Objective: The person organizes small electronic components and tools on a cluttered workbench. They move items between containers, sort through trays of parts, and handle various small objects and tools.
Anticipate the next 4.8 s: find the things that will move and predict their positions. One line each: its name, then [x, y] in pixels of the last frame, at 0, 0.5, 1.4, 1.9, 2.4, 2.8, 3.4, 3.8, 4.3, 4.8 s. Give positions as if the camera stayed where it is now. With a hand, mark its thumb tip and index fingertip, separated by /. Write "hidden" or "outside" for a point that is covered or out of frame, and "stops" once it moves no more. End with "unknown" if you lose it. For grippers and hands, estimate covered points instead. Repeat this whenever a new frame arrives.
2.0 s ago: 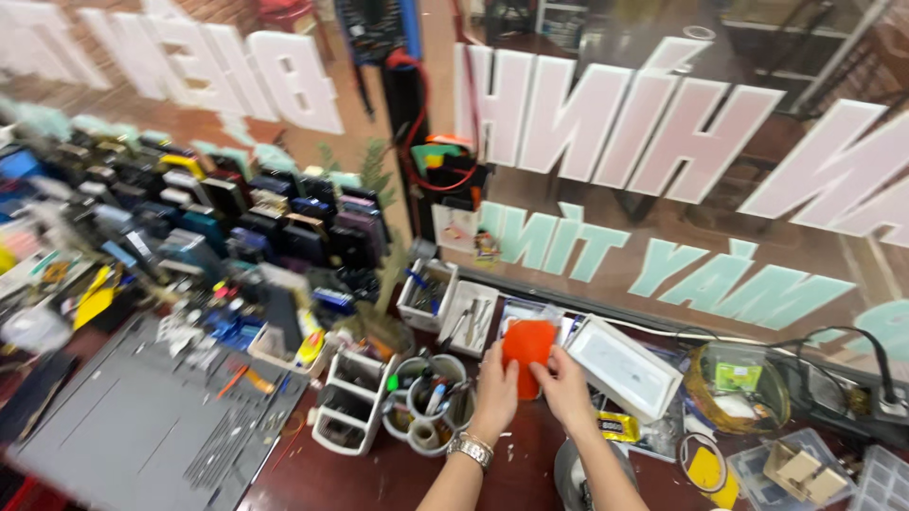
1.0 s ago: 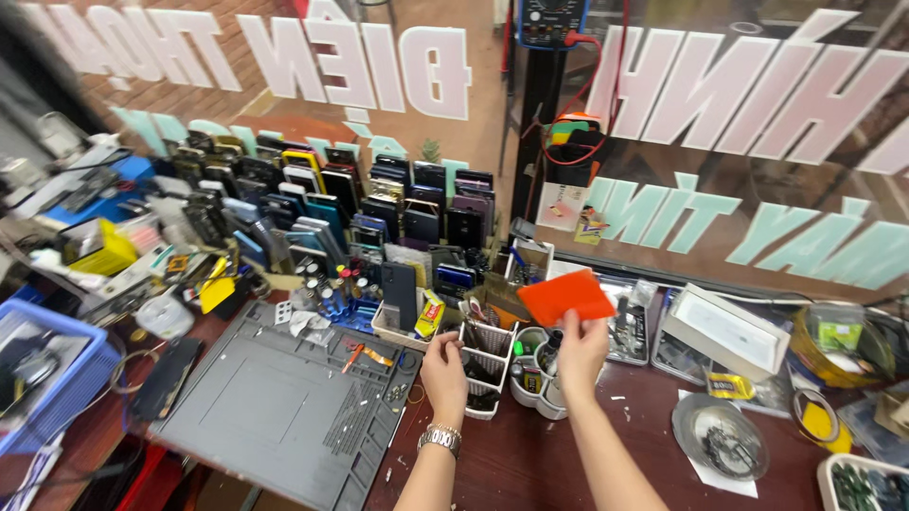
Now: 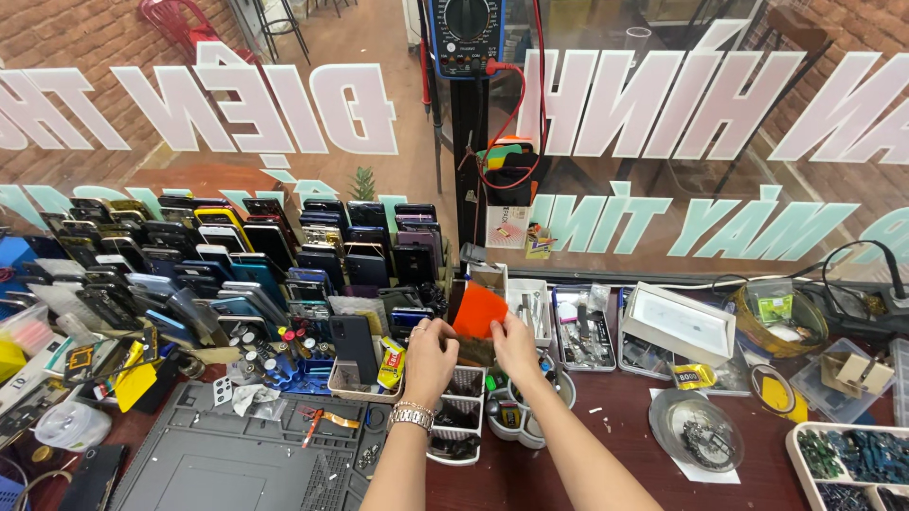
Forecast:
orange plastic card: [479, 311] [466, 323] [472, 340] stops
shallow white phone box: [679, 322] [679, 322] [679, 322] [673, 326] [672, 322] [628, 399] [636, 459] [619, 426] stops
rectangular metal parts tray: [584, 328] [584, 328] [584, 328] [584, 328] [584, 328] [584, 328] [584, 328] [602, 351] [589, 357] [601, 338]
rectangular metal parts tray: [648, 356] [648, 356] [648, 356] [648, 356] [648, 356] [648, 356] [648, 356] [648, 356] [648, 356] [679, 360]
left hand: [451, 339]/[447, 335] [450, 343]/[447, 336] [645, 345]/[641, 341] [651, 340]/[647, 351] [639, 319]/[621, 317] [611, 354]/[589, 327] [623, 381]/[611, 367] [619, 363]/[613, 361] [604, 369]/[600, 356] [653, 351]/[650, 349]
right hand: [493, 322]/[489, 314] [482, 332]/[477, 321] [659, 341]/[656, 336] [698, 352]/[703, 329] [710, 317]/[700, 299] [661, 400]/[653, 377] [655, 387]/[657, 385] [664, 361]/[664, 358] [656, 361]/[651, 345] [713, 349]/[715, 346]

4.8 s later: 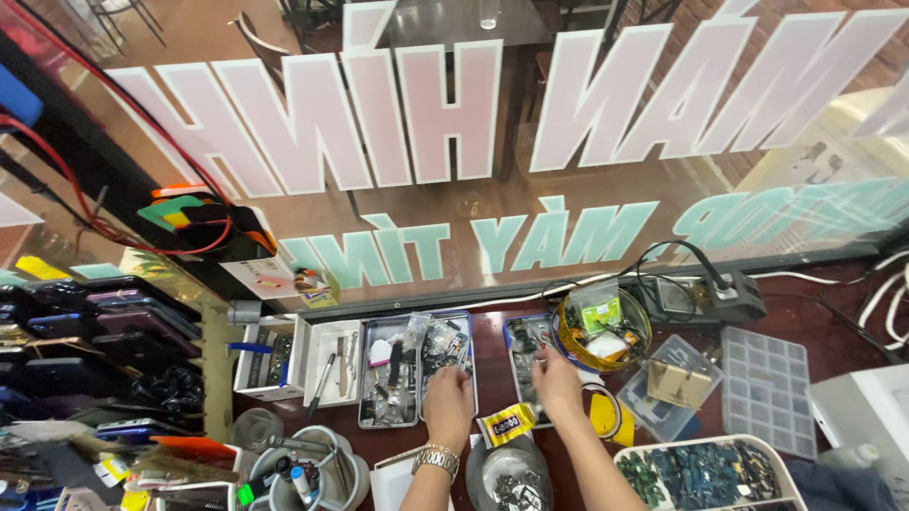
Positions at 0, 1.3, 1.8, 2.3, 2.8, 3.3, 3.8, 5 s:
shallow white phone box: [398, 484] [398, 484] [398, 484] [398, 484] [398, 484] outside outside [408, 326]
rectangular metal parts tray: [446, 355] [436, 378] stops
rectangular metal parts tray: [531, 362] [501, 357] [493, 354] stops
yellow glue tube: [507, 423] [481, 380] [557, 429] [559, 444] stops
clear round dish of small parts: [511, 480] [511, 480] [511, 480] [507, 481] [504, 451] [503, 459] [507, 469] [507, 469]
left hand: [465, 383]/[463, 380] [470, 371]/[467, 363] [488, 434]/[486, 429] [479, 456]/[488, 447] [431, 434]/[426, 418] [380, 504]/[377, 472] [397, 498]/[395, 486] [400, 348]/[392, 348]
right hand: [535, 363]/[540, 357] [518, 354]/[526, 351] [559, 429]/[568, 402] [544, 484]/[540, 460] [538, 456]/[532, 437] [525, 475]/[535, 453] [463, 489]/[461, 467] [464, 331]/[473, 323]

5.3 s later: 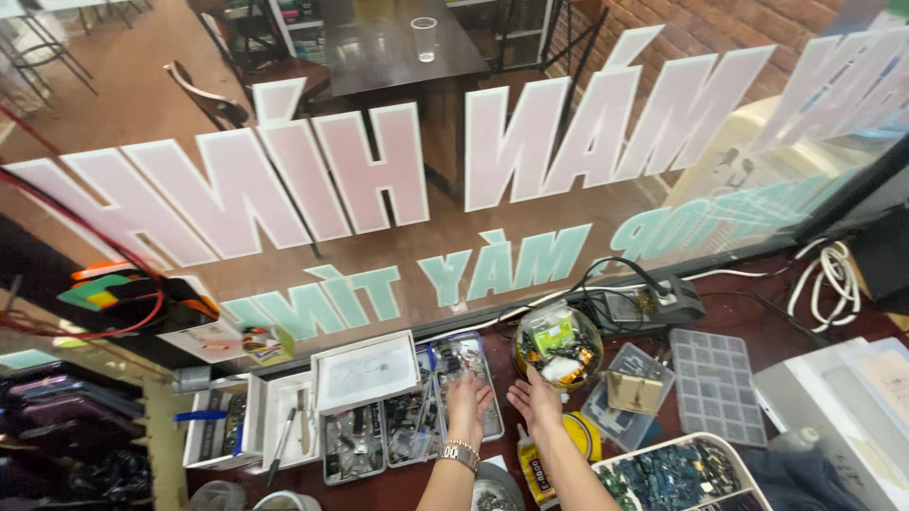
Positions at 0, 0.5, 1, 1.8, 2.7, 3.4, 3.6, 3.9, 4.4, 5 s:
round gold tin of parts: [557, 348] [552, 352] [498, 407] [438, 450] [459, 441] [449, 476] [446, 486] [442, 498] [470, 417] [468, 361]
small plastic bag with green label: [554, 335] [554, 335] [487, 400] [484, 437] [435, 472] [447, 506] outside outside [475, 438] [459, 346]
left hand: [470, 372]/[473, 371] [527, 375]/[508, 355] [469, 431]/[448, 401] [416, 482]/[393, 441] [429, 470]/[406, 434] [415, 502]/[398, 456] [411, 510]/[394, 464] outside/[398, 470] [441, 439]/[426, 426] [444, 389]/[437, 377]
right hand: [530, 367]/[525, 373] [558, 387]/[558, 383] [491, 402]/[509, 366] [502, 453]/[508, 438] [458, 474]/[447, 444] [475, 458]/[479, 439] [477, 457]/[478, 439] [473, 478]/[472, 454] [514, 420]/[515, 401] [506, 357]/[505, 356]

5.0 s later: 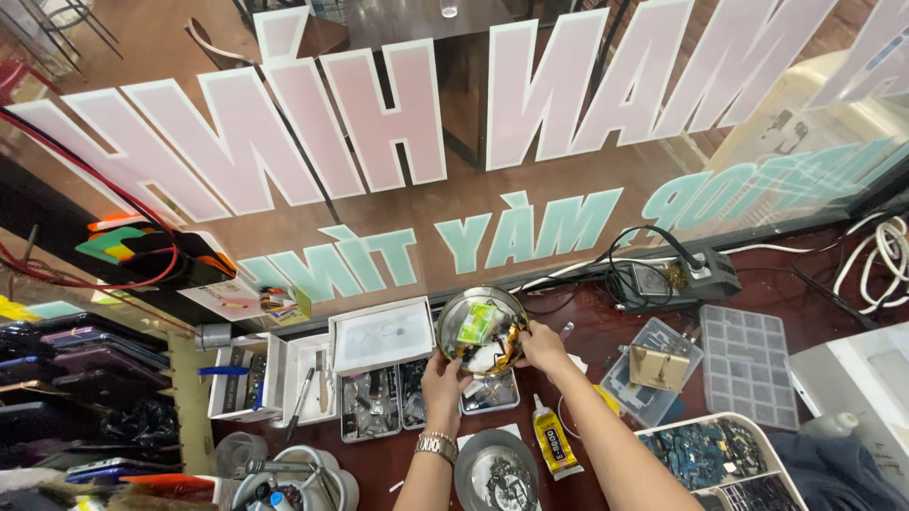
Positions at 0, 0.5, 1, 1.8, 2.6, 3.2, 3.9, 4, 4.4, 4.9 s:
yellow glue tube: [554, 441] [547, 437] [529, 418] [348, 445] outside outside outside outside outside outside
left hand: [457, 359]/[450, 347] [483, 405]/[487, 398] [505, 421]/[486, 405] [310, 455]/[325, 436] outside outside outside outside outside [396, 482]/[404, 481]
right hand: [521, 328]/[520, 327] [547, 441]/[564, 425] [544, 434]/[555, 413] [386, 424]/[378, 421] [91, 506]/[114, 491] outside/[58, 502] outside outside outside [434, 469]/[434, 455]

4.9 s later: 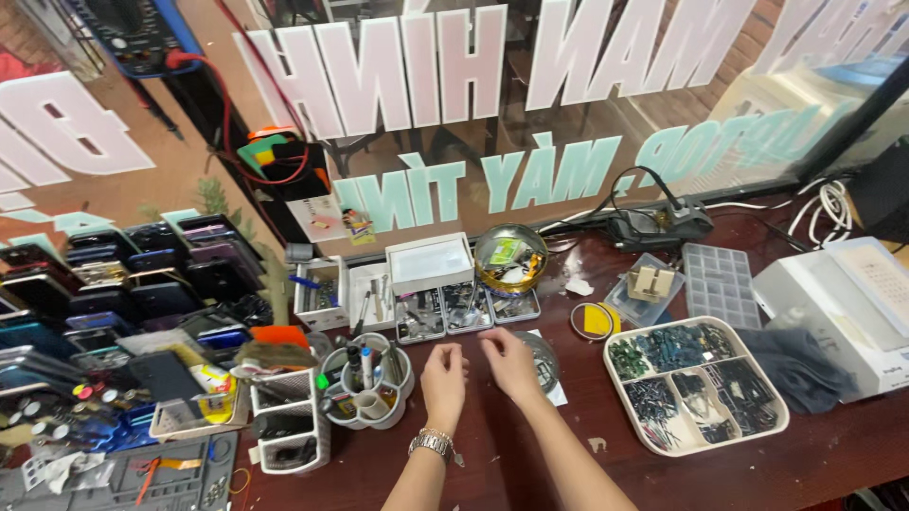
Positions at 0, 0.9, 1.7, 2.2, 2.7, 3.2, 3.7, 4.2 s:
clear round dish of small parts: [534, 365] [520, 353] [467, 306] stops
wide flat grey tape roll: hidden [520, 381] [520, 381] [522, 372] [504, 357] [429, 277] [417, 265] [417, 265]
left hand: [458, 347]/[462, 352] [490, 347]/[484, 343] [445, 319]/[438, 311] [485, 356]/[478, 359] [481, 350]/[474, 344] [417, 307]/[418, 302] [427, 307]/[433, 305] [558, 331]/[559, 332]
right hand: [486, 341]/[484, 334] [540, 340]/[540, 333] [488, 309]/[489, 299] [543, 340]/[546, 334] [529, 347]/[526, 345] [451, 289]/[453, 289] [444, 280]/[438, 290] [585, 340]/[588, 327]

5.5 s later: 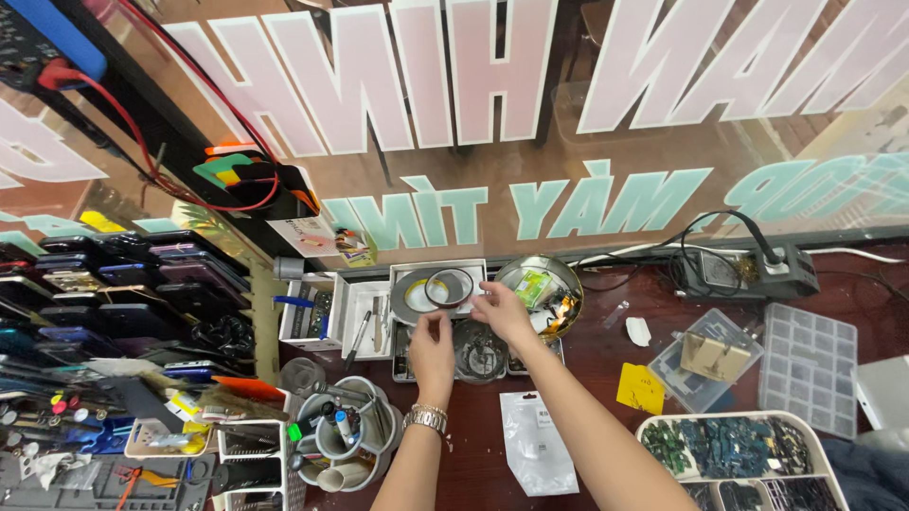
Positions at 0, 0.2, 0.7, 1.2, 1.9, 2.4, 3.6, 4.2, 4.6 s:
white plastic pouch: [537, 443] [537, 443] [529, 456] [524, 462] [569, 421] [565, 429] [471, 479] [420, 467] [438, 464]
small yellow card: [641, 387] [641, 387] [641, 387] [641, 387] [641, 387] [617, 388] [465, 471] [408, 464] [415, 462]
small white paper scrap: [638, 331] [638, 331] [638, 331] [638, 331] [636, 313] [613, 387] hidden hidden hidden
left hand: [444, 318]/[442, 318] [499, 375]/[492, 389] [515, 433]/[508, 428] [506, 431]/[510, 422] [542, 407]/[538, 400] [539, 413]/[534, 411] [460, 460]/[450, 444] [412, 487]/[407, 478] [539, 417]/[538, 414]
right hand: [476, 301]/[478, 289] [527, 348]/[520, 351] [548, 439]/[560, 431] [584, 420]/[598, 400] [632, 333]/[629, 308] [607, 387]/[610, 361] [484, 438]/[496, 406] [427, 446]/[441, 410] [544, 405]/[543, 392]

